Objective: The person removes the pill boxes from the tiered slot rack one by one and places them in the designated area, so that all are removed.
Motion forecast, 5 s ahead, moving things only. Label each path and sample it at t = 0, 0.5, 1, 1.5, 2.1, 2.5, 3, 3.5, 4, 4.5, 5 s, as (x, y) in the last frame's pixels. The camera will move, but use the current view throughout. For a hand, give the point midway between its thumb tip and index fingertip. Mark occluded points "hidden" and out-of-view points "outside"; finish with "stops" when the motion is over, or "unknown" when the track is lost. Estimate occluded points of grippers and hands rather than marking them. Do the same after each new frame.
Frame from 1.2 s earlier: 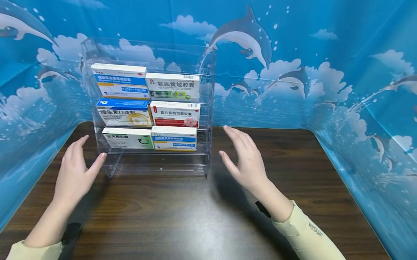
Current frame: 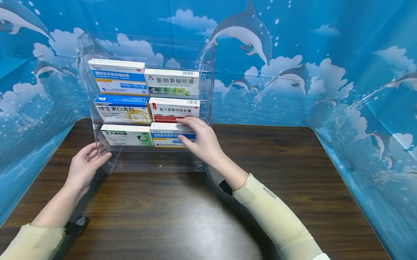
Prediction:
blue and white pill box with yellow stripe: (173, 136) (173, 137) (172, 137) (171, 131) (201, 109) (234, 115) (242, 137) (235, 143) (233, 142) (232, 139) (230, 138)
right hand: (173, 128) (171, 129) (169, 130) (170, 123) (204, 98) (237, 104) (241, 125) (232, 132) (230, 133) (228, 131) (227, 128)

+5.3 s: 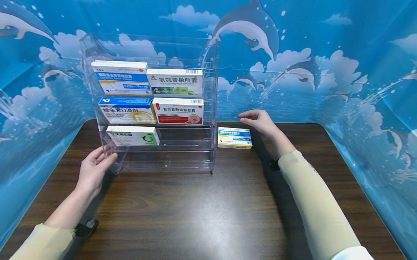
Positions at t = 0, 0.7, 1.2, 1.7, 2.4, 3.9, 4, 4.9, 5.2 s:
white and green pill box: (133, 136) (133, 136) (133, 136) (133, 136) (133, 136) (136, 136) (136, 134) (191, 121) (221, 122)
right hand: (235, 117) (221, 107) (182, 126) (161, 132) (154, 131) (151, 130) (153, 129) (211, 115) (242, 113)

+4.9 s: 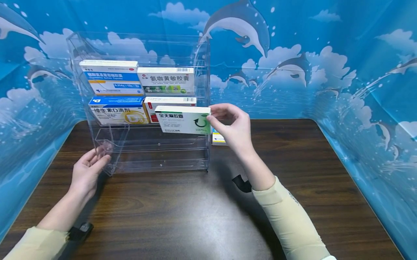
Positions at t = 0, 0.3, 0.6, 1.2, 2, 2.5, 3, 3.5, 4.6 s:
white and green pill box: (184, 120) (214, 120) (235, 124) (263, 131) (264, 135) (261, 136) stops
right hand: (204, 113) (234, 110) (254, 114) (279, 124) (277, 128) (272, 131) (270, 132) (271, 131) (244, 101)

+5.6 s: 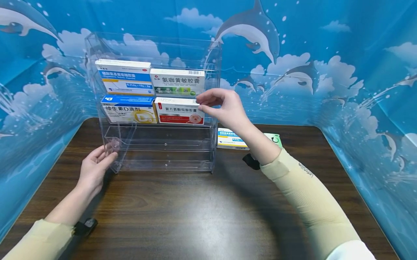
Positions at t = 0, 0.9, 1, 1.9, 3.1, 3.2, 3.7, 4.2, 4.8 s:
white and red pill box: (180, 111) (180, 111) (179, 111) (178, 112) (185, 107) (190, 108) (227, 118) (245, 140) (240, 156)
right hand: (193, 103) (175, 102) (175, 102) (175, 102) (183, 92) (189, 93) (226, 104) (242, 127) (237, 144)

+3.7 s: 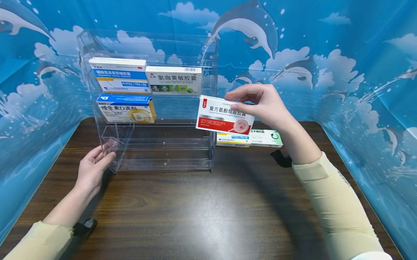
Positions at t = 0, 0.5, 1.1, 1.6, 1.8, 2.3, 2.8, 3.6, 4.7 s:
white and red pill box: (225, 116) (244, 138) (239, 154) (236, 154) (235, 155) (234, 156) (233, 157) (232, 157) (232, 153)
right hand: (224, 101) (240, 125) (236, 142) (232, 144) (231, 146) (230, 147) (232, 152) (235, 162) (235, 157)

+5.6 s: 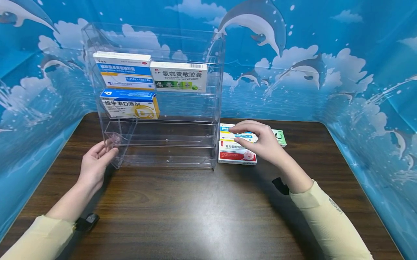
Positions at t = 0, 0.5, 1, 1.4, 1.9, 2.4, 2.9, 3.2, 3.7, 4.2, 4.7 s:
blue-topped vitamin D box: (130, 104) (130, 104) (130, 104) (130, 104) (130, 104) (129, 104) (128, 103) (128, 103) (129, 103) (137, 96) (149, 100)
right hand: (228, 136) (198, 126) (173, 111) (160, 104) (153, 98) (148, 97) (144, 99) (145, 99) (146, 97) (155, 90) (170, 94)

